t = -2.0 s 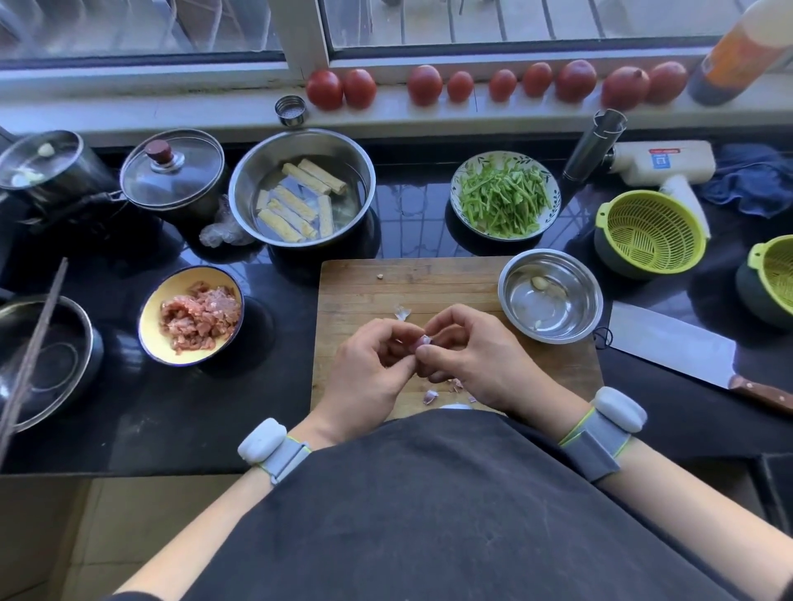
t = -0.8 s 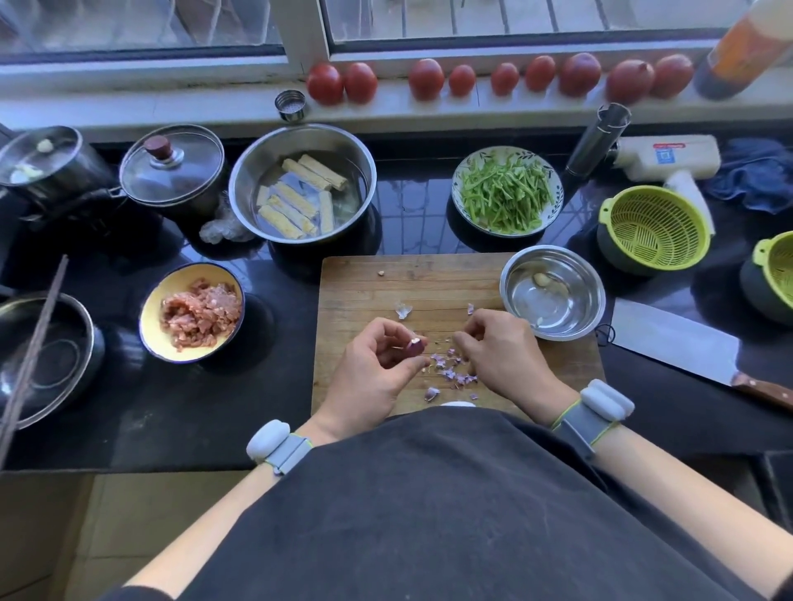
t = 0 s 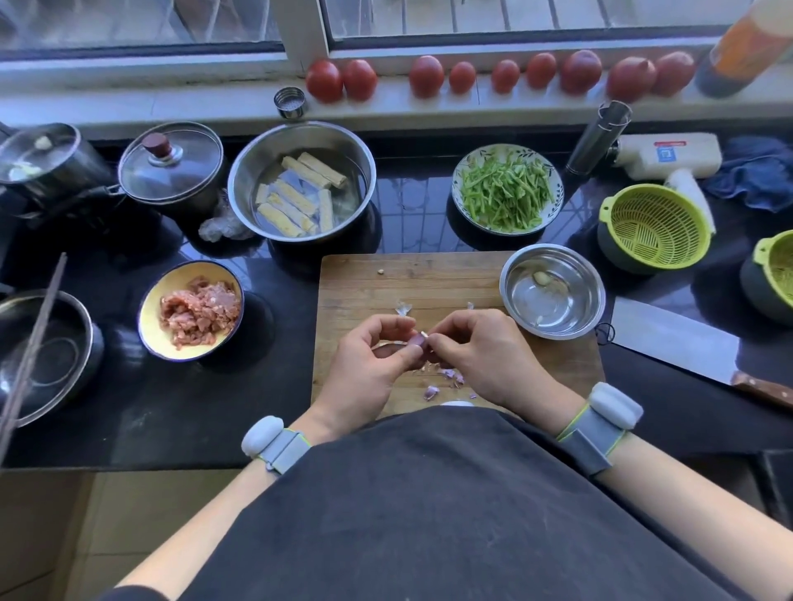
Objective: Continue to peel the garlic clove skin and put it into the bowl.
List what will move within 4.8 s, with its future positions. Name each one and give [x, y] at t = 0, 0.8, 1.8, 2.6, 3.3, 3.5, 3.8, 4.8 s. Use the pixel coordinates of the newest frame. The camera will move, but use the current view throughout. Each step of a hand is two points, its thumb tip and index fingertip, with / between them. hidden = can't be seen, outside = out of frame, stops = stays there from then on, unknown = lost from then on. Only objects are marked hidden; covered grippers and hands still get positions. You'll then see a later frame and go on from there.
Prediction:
garlic clove: [419, 342] [420, 339] [422, 340] [406, 332] [415, 340] [419, 341] stops
right hand: [429, 337]/[425, 346] [438, 335]/[432, 342] [434, 335]/[439, 339] [461, 332]/[464, 347] [429, 336]/[426, 342] [431, 338]/[428, 345] [437, 343]/[434, 351] [435, 340]/[436, 350]

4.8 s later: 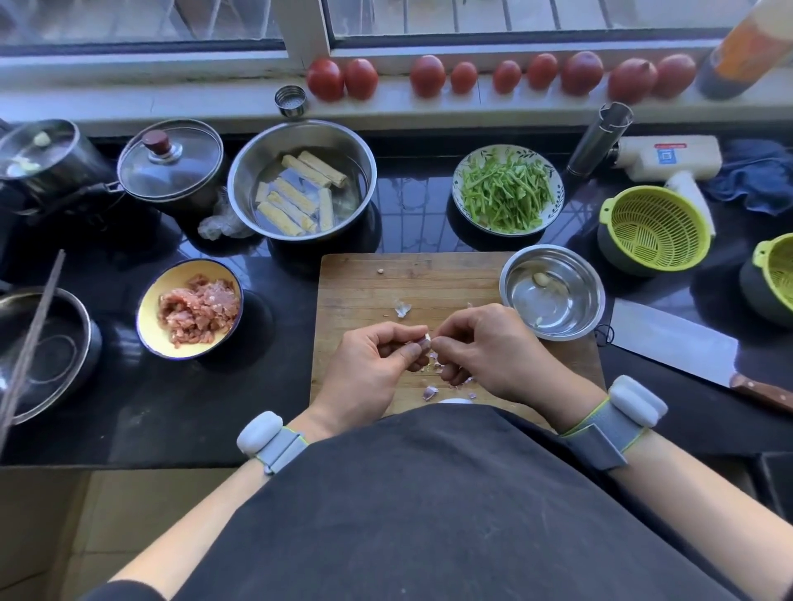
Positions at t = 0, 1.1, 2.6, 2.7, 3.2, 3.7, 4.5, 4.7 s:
garlic clove: [423, 343] [399, 327] [425, 345] [426, 346] [431, 331] [437, 333] [422, 346] [423, 351]
left hand: [421, 347]/[424, 333] [401, 333]/[406, 306] [425, 343]/[424, 343] [425, 346]/[424, 347] [410, 335]/[410, 333] [388, 339]/[392, 330] [422, 347]/[418, 345] [424, 351]/[417, 351]
right hand: [435, 340]/[435, 350] [455, 332]/[457, 349] [423, 356]/[435, 348] [426, 357]/[437, 351] [416, 342]/[438, 341] [435, 342]/[431, 335] [425, 345]/[438, 360] [429, 353]/[438, 368]

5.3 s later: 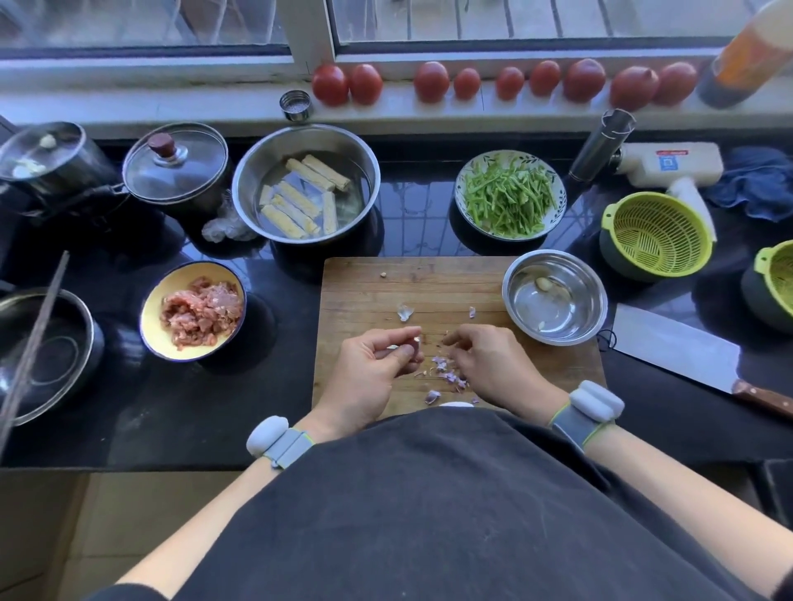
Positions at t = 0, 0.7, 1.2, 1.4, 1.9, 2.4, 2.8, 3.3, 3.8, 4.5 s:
garlic clove: [414, 346] [425, 360] [429, 365] [423, 355] [417, 351] [428, 348] [428, 352] [422, 349] [415, 347] [427, 358]
left hand: [410, 350]/[417, 332] [419, 363]/[419, 359] [425, 369]/[424, 365] [417, 359]/[417, 352] [413, 357]/[411, 344] [423, 357]/[424, 347] [426, 359]/[423, 350] [427, 359]/[424, 340] [426, 362]/[419, 342] [428, 364]/[427, 358]
right hand: [457, 349]/[443, 346] [434, 360]/[429, 366] [438, 364]/[434, 368] [446, 356]/[439, 356] [449, 346]/[450, 356] [431, 348]/[427, 354] [429, 352]/[428, 360] [431, 347]/[432, 356] [455, 352]/[452, 352] [430, 363]/[430, 369]

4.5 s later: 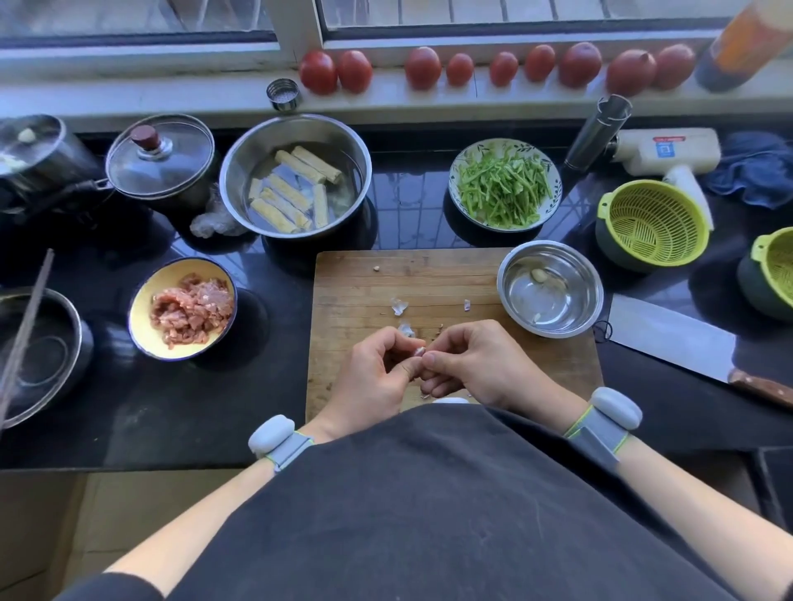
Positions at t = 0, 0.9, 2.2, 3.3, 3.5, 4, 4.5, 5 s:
garlic clove: [420, 353] [428, 350] [403, 338] [417, 350] [418, 351] [423, 356] [419, 349] [402, 343]
left hand: [421, 359]/[420, 354] [420, 355]/[421, 348] [405, 343]/[407, 328] [422, 362]/[418, 348] [425, 365]/[419, 351] [426, 366]/[423, 355] [417, 352]/[421, 341] [401, 348]/[406, 332]
right hand: [423, 359]/[423, 364] [431, 353]/[433, 358] [447, 352]/[445, 351] [424, 345]/[421, 353] [427, 349]/[424, 356] [431, 351]/[427, 357] [424, 346]/[432, 356] [448, 348]/[454, 361]

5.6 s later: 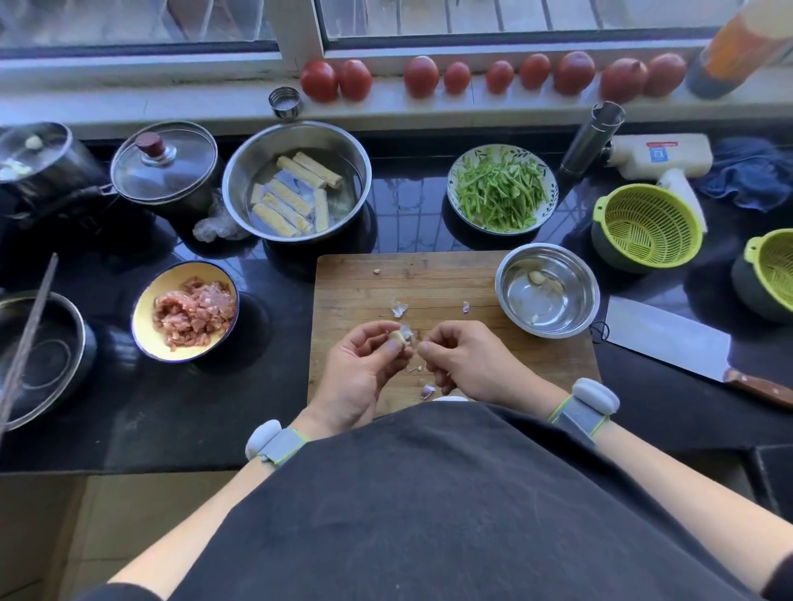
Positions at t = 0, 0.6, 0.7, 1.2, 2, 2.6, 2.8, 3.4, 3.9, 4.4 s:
garlic clove: [398, 337] [403, 343] [405, 343] [412, 344] [409, 339] [415, 341] [416, 342] [415, 338] [415, 344] [415, 345]
left hand: [400, 343]/[400, 328] [406, 350]/[412, 330] [408, 350]/[411, 330] [413, 351]/[414, 332] [411, 341]/[413, 324] [416, 350]/[420, 332] [415, 351]/[418, 332] [413, 345]/[425, 325] [416, 350]/[430, 335] [416, 350]/[431, 347]
right hand: [422, 345]/[429, 359] [442, 344]/[438, 346] [436, 337]/[426, 342] [417, 336]/[417, 339] [437, 336]/[434, 342] [422, 334]/[422, 337] [422, 336]/[426, 341] [424, 339]/[427, 338] [424, 346]/[426, 344] [425, 347]/[427, 345]

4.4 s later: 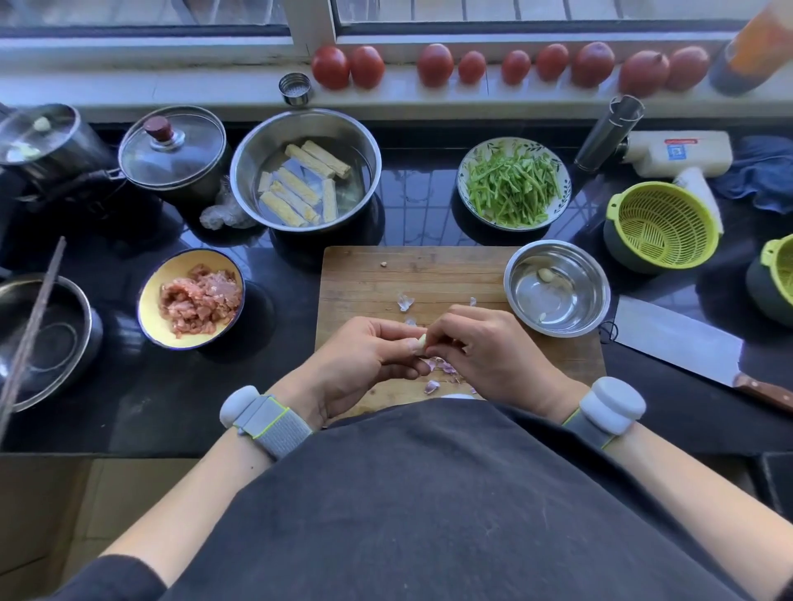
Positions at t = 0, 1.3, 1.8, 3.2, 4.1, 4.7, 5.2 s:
garlic clove: [421, 341] [417, 330] [422, 332] [430, 336] [416, 324] [403, 318] [411, 327]
left hand: [422, 346]/[437, 343] [419, 335]/[422, 321] [426, 343]/[421, 331] [427, 343]/[433, 330] [420, 329]/[418, 311] [407, 322]/[406, 310] [405, 320]/[405, 321]
right hand: [431, 342]/[433, 341] [436, 334]/[431, 336] [432, 334]/[429, 338] [434, 333]/[440, 341] [429, 322]/[432, 332] [447, 332]/[447, 342] [460, 338]/[436, 332]

